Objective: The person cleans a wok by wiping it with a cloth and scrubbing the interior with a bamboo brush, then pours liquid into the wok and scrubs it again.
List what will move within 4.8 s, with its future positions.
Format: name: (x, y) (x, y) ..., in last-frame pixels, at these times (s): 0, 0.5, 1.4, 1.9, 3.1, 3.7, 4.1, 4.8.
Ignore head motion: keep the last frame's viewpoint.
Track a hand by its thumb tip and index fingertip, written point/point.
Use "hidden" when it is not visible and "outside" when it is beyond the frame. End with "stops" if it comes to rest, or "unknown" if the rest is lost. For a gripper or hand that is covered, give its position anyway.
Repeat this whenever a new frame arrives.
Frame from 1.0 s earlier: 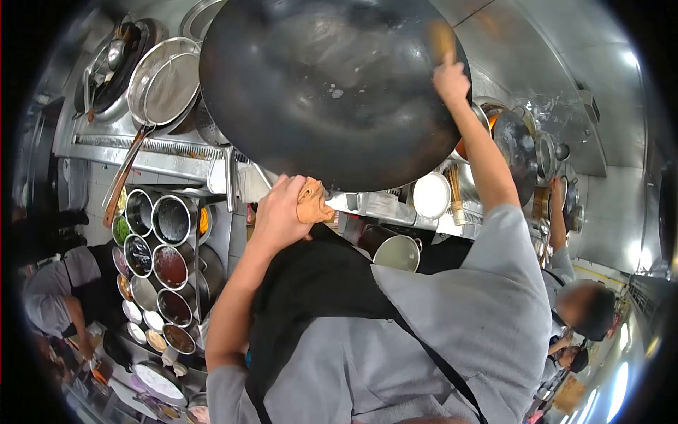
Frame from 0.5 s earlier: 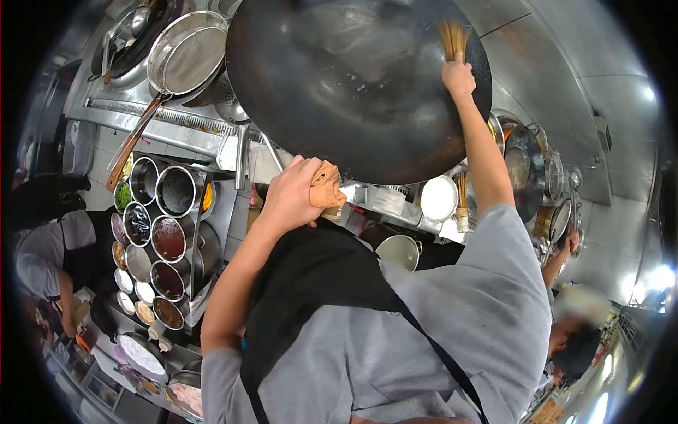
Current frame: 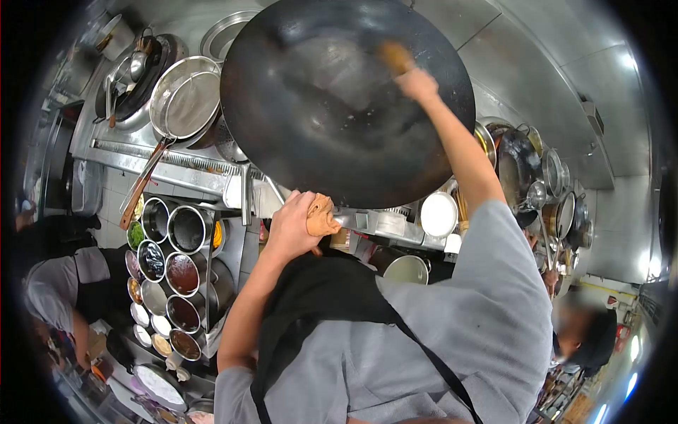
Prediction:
large black wok: (347, 101) (347, 96) (341, 102) (351, 98) (337, 81) stops
orange cloth: (321, 216) (320, 217) (322, 219) (319, 219) (208, 360) outside (223, 423) (173, 412)
bamboo wok brush: (399, 60) (364, 68) (407, 78) (463, 48) hidden hidden hidden hidden
left hand: (331, 225)/(317, 207) (325, 224)/(317, 205) (326, 227)/(317, 205) (327, 223)/(316, 204) (215, 363)/(198, 348) outside outside outside
right hand: (400, 88)/(406, 83) (378, 88)/(382, 79) (411, 108)/(417, 97) (434, 55)/(453, 55) (272, 251)/(270, 243) (240, 422)/(231, 419) (194, 407)/(183, 400) (140, 387)/(129, 373)

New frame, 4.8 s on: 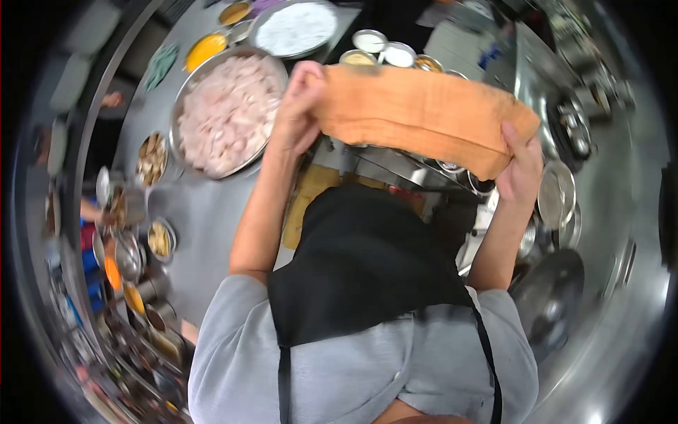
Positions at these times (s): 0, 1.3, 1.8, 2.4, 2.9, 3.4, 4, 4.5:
large black wok: (548, 305) (548, 305) (524, 327) (525, 332) (533, 316) (530, 328) (519, 332) (519, 332)
orange cloth: (418, 111) (472, 266) (511, 307) (504, 319) (502, 317) (503, 316) (348, 196) (334, 197)
bamboo wok brush: hidden (460, 377) (446, 353) (463, 374) (520, 365) (518, 392) (441, 329) (441, 330)
left hand: (330, 85)/(332, 79) (474, 260)/(469, 267) (501, 313)/(517, 309) (496, 322)/(505, 323) (497, 315)/(510, 313) (498, 317)/(514, 314) (346, 207)/(342, 184) (334, 211)/(324, 191)
right hand: (504, 125)/(502, 104) (461, 288)/(466, 280) (438, 340)/(436, 345) (464, 359)/(455, 361) (512, 355)/(507, 362) (510, 386)/(504, 394) (437, 327)/(433, 335) (403, 300)/(416, 305)

